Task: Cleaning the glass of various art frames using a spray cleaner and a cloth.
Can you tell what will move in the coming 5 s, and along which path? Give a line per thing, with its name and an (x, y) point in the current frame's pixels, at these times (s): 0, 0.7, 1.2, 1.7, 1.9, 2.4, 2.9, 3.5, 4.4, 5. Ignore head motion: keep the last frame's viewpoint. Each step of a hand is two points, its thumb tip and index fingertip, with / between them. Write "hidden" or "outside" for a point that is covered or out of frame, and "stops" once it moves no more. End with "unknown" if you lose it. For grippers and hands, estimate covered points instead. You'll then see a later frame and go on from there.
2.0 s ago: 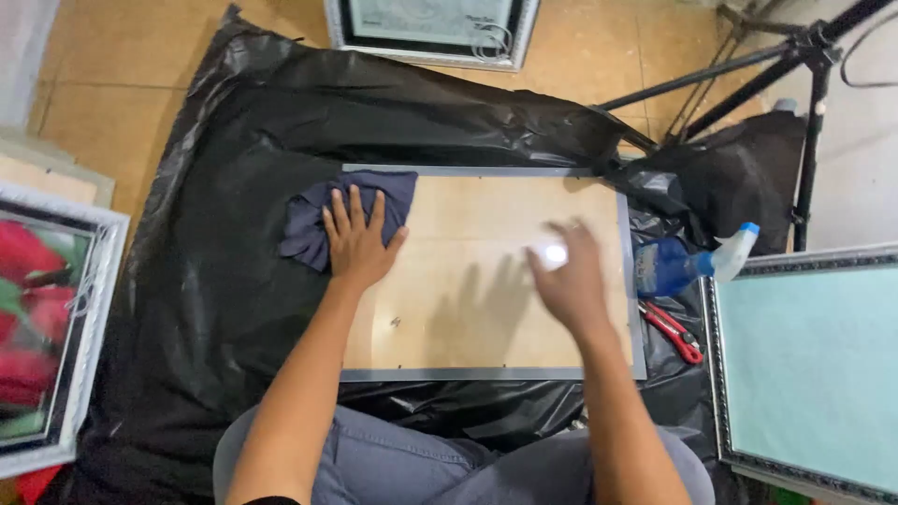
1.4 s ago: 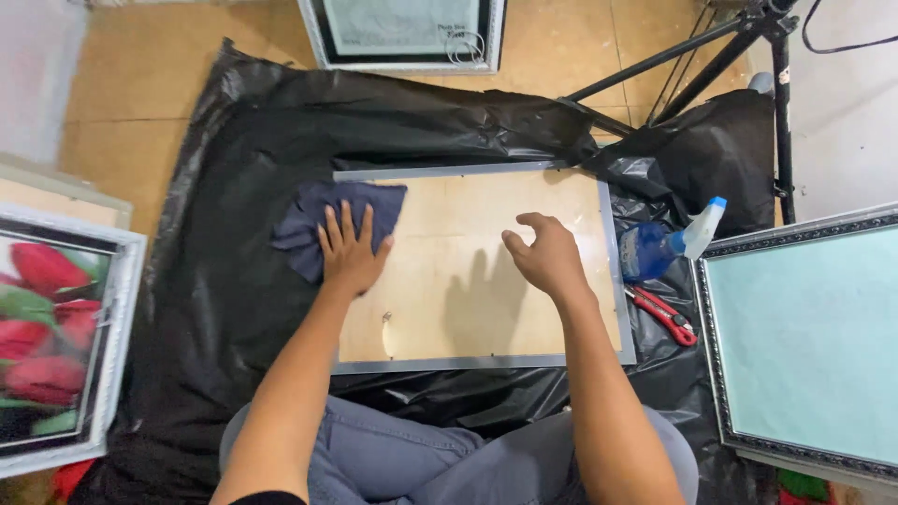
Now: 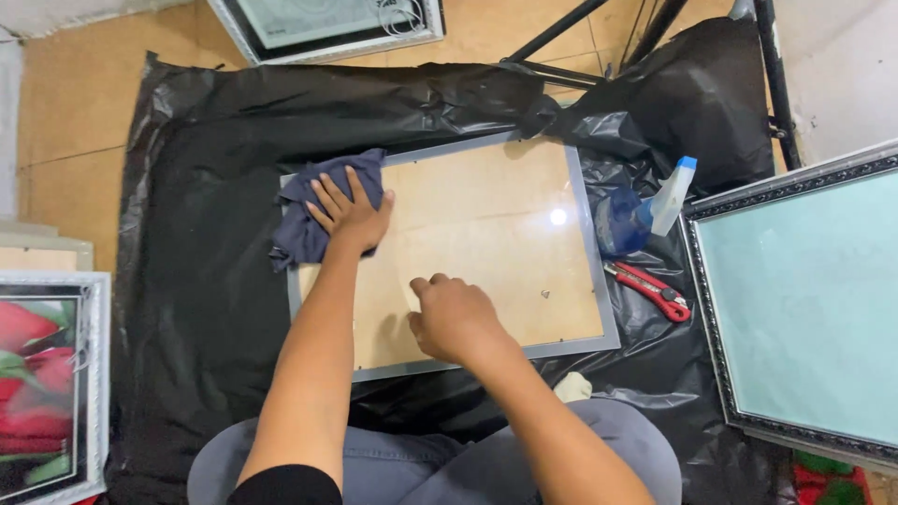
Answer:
dark blue cleaning cloth: (326, 210) (367, 296) (386, 328) (389, 193) (392, 186) (390, 260) (421, 321) (447, 172) (500, 321) (500, 202)
left hand: (389, 189)/(348, 171) (430, 326)/(405, 286) (445, 341)/(429, 299) (440, 190)/(418, 158) (437, 179)/(414, 150) (452, 279)/(442, 238) (489, 351)/(487, 318) (495, 177)/(482, 143) (544, 369)/(546, 320) (540, 226)/(543, 193)
right hand: (418, 317)/(422, 293) (440, 310)/(445, 280) (450, 302)/(458, 274) (448, 255)/(452, 228) (440, 256)/(447, 232) (445, 256)/(447, 244) (441, 296)/(446, 268) (456, 263)/(468, 255) (463, 277)/(473, 255) (468, 256)/(472, 237)

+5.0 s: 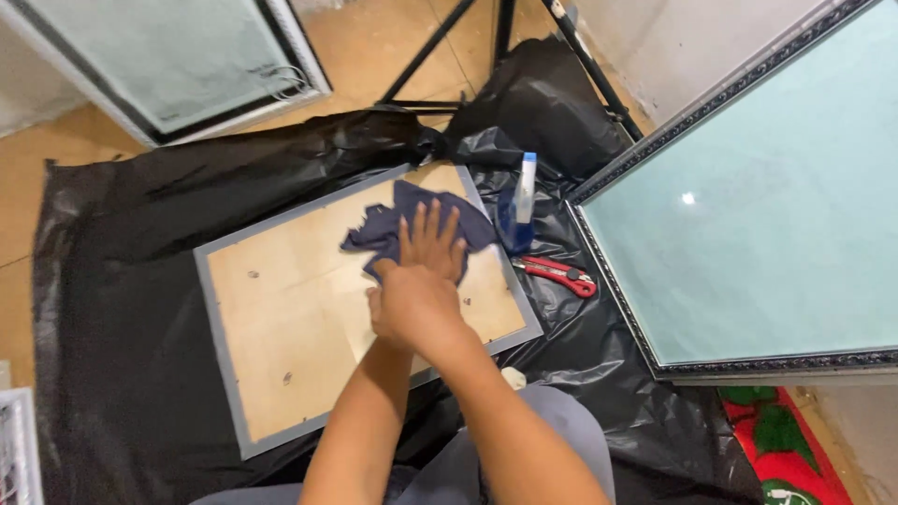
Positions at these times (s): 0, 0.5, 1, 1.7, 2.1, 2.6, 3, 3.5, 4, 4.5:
dark blue cleaning cloth: (418, 229) (418, 193) (455, 302) (352, 279) (345, 214) (340, 285) (350, 364) (300, 329) (274, 251) (268, 311)
left hand: (462, 242)/(456, 210) (466, 192)/(453, 166) (482, 305)/(466, 266) (407, 292)/(396, 254) (395, 204)/(370, 178) (384, 289)/(375, 254) (411, 369)/(389, 336) (352, 309)/(322, 286) (315, 227)/(285, 210) (314, 294)/(284, 271)
right hand: (375, 291)/(382, 271) (386, 267)/(390, 248) (376, 303)/(381, 284) (373, 331)/(381, 304) (364, 301)/(365, 279) (373, 330)/(376, 302) (392, 341)/(389, 324) (375, 339)/(373, 316) (353, 318)/(350, 296) (346, 329)/(347, 301)

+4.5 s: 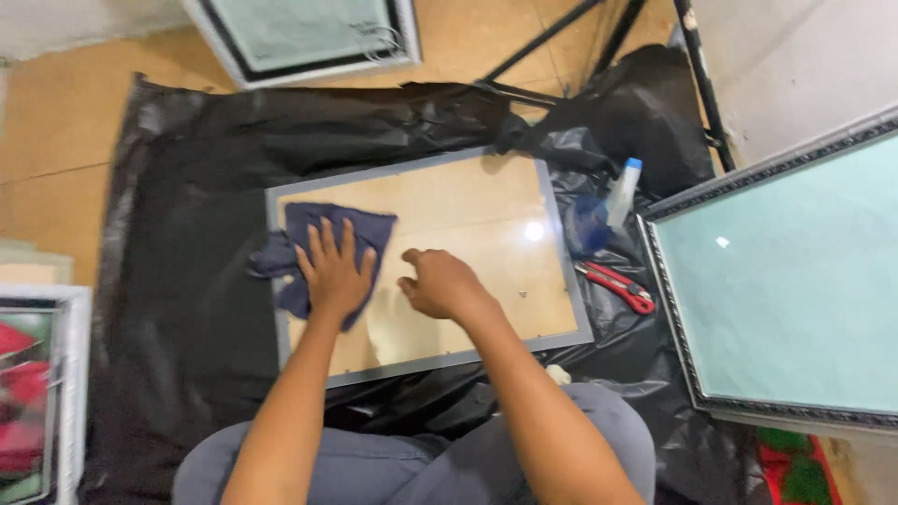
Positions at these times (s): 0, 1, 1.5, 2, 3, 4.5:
dark blue cleaning cloth: (326, 257) (313, 304) (300, 233) (310, 330) (447, 316) (378, 330)
left hand: (371, 251)/(347, 224) (354, 286)/(329, 261) (337, 213)/(312, 195) (352, 319)/(331, 293) (316, 295)/(301, 282) (295, 291)/(284, 275)
right hand: (408, 284)/(409, 260) (427, 310)/(436, 289) (422, 303)/(432, 286) (424, 305)/(427, 288) (428, 312)/(449, 278) (363, 350)/(353, 306)

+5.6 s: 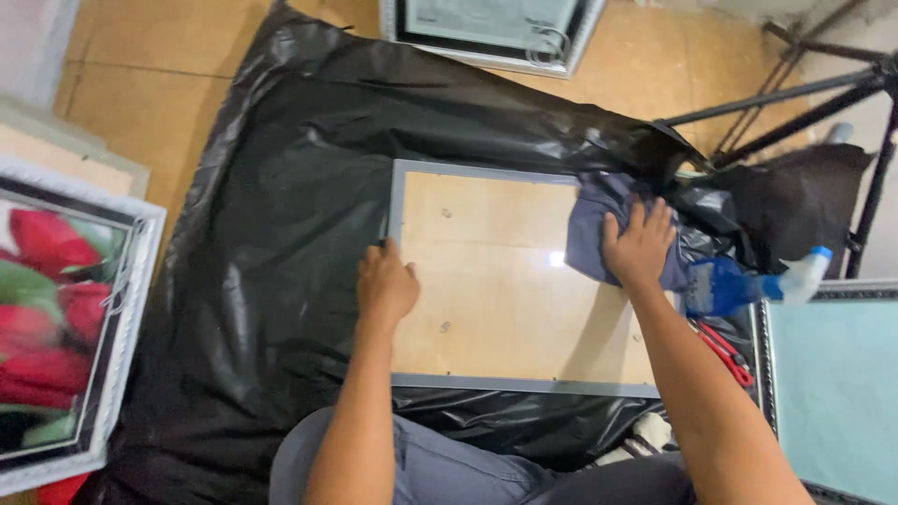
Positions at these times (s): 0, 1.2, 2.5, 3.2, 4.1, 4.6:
dark blue cleaning cloth: (620, 229) (463, 220) (436, 312) (602, 220) (630, 365) (684, 388)
left hand: (410, 269)/(387, 246) (400, 266)/(384, 246) (405, 231)/(387, 246) (416, 231)/(385, 242) (420, 262)/(383, 250) (409, 274)/(373, 263)
right hand: (606, 217)/(635, 202) (447, 215)/(464, 184) (408, 313)/(419, 275) (589, 211)/(613, 189) (640, 375)/(622, 334) (662, 349)/(665, 321)

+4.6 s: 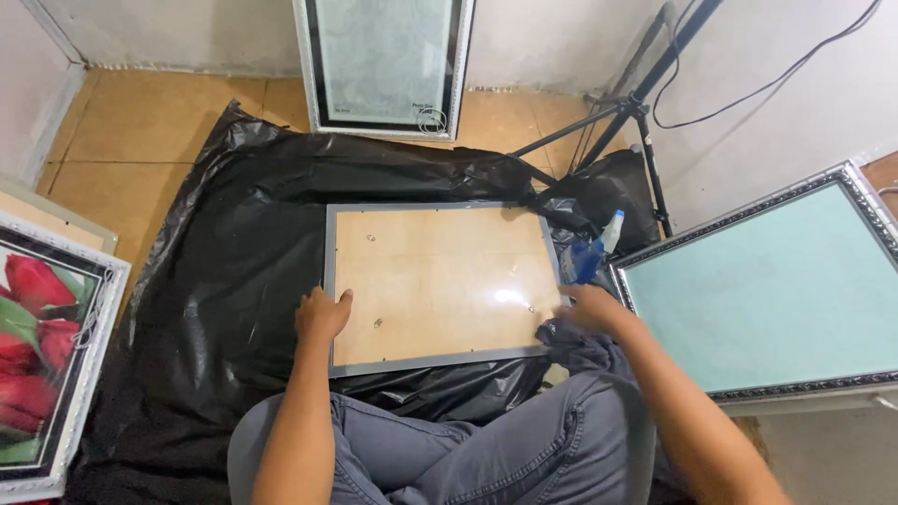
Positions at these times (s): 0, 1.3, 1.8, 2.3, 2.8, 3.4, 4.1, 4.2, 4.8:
silver framed picture of roses in a vase: (443, 285) (443, 292) (419, 238) (409, 222) (413, 240) (404, 245) (401, 277) (403, 279) (399, 272)
left hand: (347, 292)/(319, 293) (332, 277)/(317, 285) (283, 248)/(270, 251) (197, 254)/(238, 225) (234, 259)/(241, 243) (246, 264)/(256, 259) (290, 285)/(266, 311) (297, 288)/(269, 315) (300, 287)/(247, 298)
right hand: (560, 309)/(561, 291) (531, 246)/(554, 247) (541, 199)/(557, 206) (590, 194)/(573, 191) (578, 230)/(564, 210) (560, 244)/(551, 230) (522, 286)/(527, 288) (519, 285)/(527, 288) (572, 324)/(579, 313)

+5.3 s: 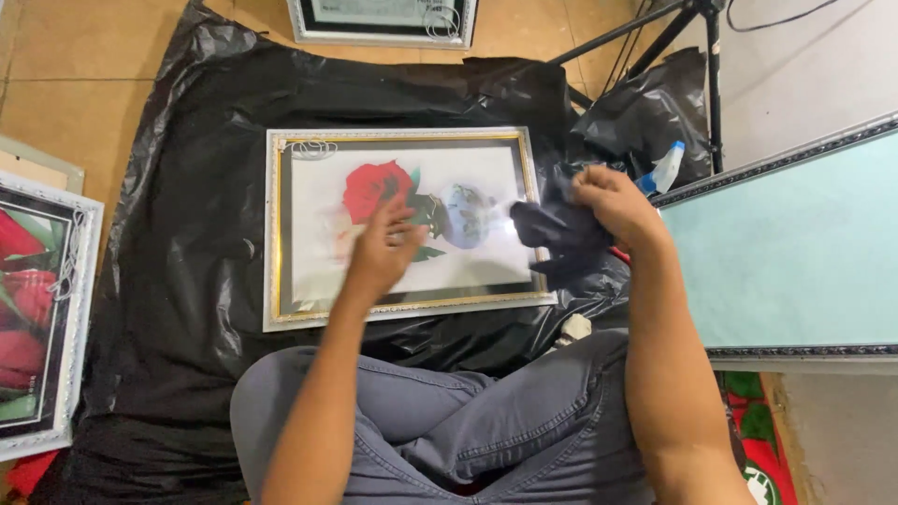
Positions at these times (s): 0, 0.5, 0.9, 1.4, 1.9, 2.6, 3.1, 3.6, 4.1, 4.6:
dark blue cleaning cloth: (564, 231) (456, 222) (460, 211) (482, 209) (430, 228) (348, 244) (510, 208) (372, 205) (279, 222) (463, 195)
left hand: (424, 231)/(397, 196) (421, 199)/(404, 193) (482, 238)/(453, 190) (539, 263)/(499, 211) (459, 257)/(415, 220) (386, 242)/(340, 220) (536, 249)/(528, 226) (398, 227)/(377, 195) (314, 222)/(272, 206) (483, 227)/(484, 186)
right hand: (576, 191)/(573, 191) (492, 198)/(505, 184) (499, 190)/(504, 177) (506, 197)/(505, 180) (516, 202)/(515, 186) (532, 194)/(529, 176) (516, 208)/(511, 190) (505, 217)/(504, 201) (498, 215)/(498, 201) (507, 192)/(502, 179)

